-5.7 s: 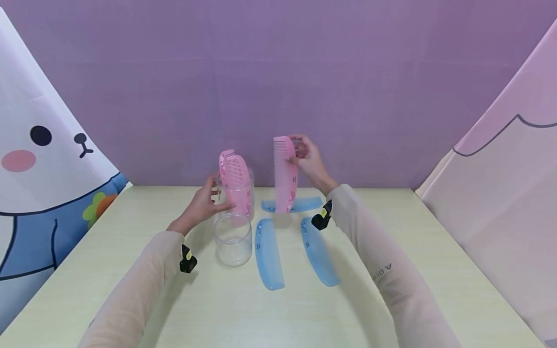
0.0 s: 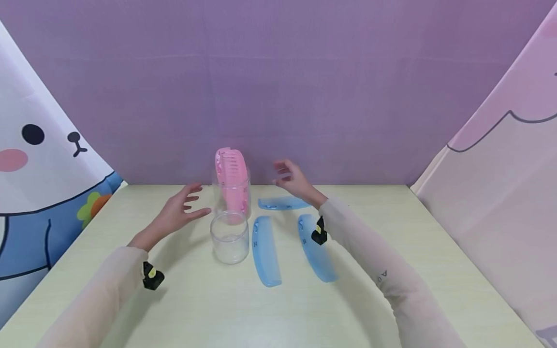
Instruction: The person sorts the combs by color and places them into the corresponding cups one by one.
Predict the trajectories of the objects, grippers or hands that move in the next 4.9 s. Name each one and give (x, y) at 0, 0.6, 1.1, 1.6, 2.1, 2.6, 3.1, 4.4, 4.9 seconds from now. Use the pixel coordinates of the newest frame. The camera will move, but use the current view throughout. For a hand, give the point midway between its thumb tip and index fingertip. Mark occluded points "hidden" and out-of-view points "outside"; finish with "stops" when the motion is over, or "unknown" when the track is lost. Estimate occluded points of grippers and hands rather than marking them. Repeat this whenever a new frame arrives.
blue comb: (316, 249) (316, 249) (316, 249) (316, 249) (316, 249) (316, 248) (315, 247) (313, 236) (311, 223)
left hand: (204, 197) (206, 212) (213, 227) (218, 233) stops
right hand: (272, 173) (294, 197) (304, 215) (304, 221) (302, 222) (300, 221) (302, 218) (306, 201) (308, 189)

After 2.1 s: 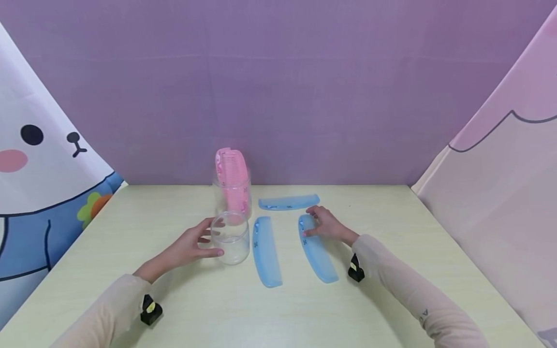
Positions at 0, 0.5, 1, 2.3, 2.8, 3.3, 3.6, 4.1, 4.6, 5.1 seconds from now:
blue comb: (317, 249) (316, 249) (316, 248) (314, 237) (311, 223) (305, 210) (299, 203) (284, 191) (269, 175) (251, 166)
right hand: (303, 223) (301, 221) (303, 219) (307, 201) (308, 189) (305, 176) (300, 170) (288, 160) (276, 145) (260, 135)

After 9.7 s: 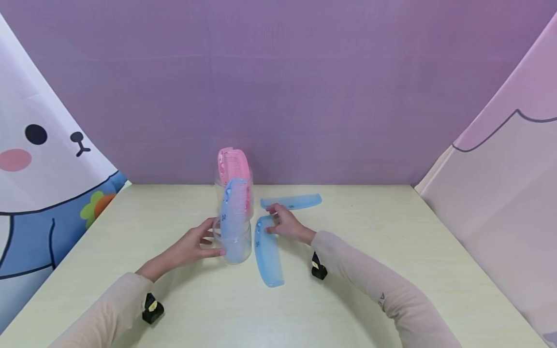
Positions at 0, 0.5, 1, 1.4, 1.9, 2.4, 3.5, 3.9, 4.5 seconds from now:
blue comb: (268, 251) (268, 251) (268, 251) (266, 251) (266, 252) (266, 250) (265, 237) (267, 224) (270, 205)
right hand: (263, 220) (263, 223) (261, 224) (261, 224) (262, 222) (263, 219) (265, 200) (268, 189) (274, 170)

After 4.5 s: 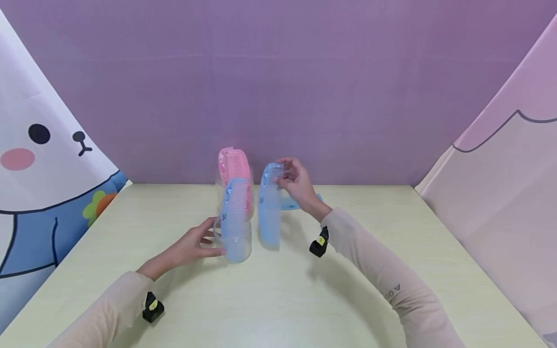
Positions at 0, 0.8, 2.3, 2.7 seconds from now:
blue comb: (271, 205) (274, 176) (238, 197) (234, 211)
right hand: (275, 170) (282, 145) (248, 165) (241, 180)

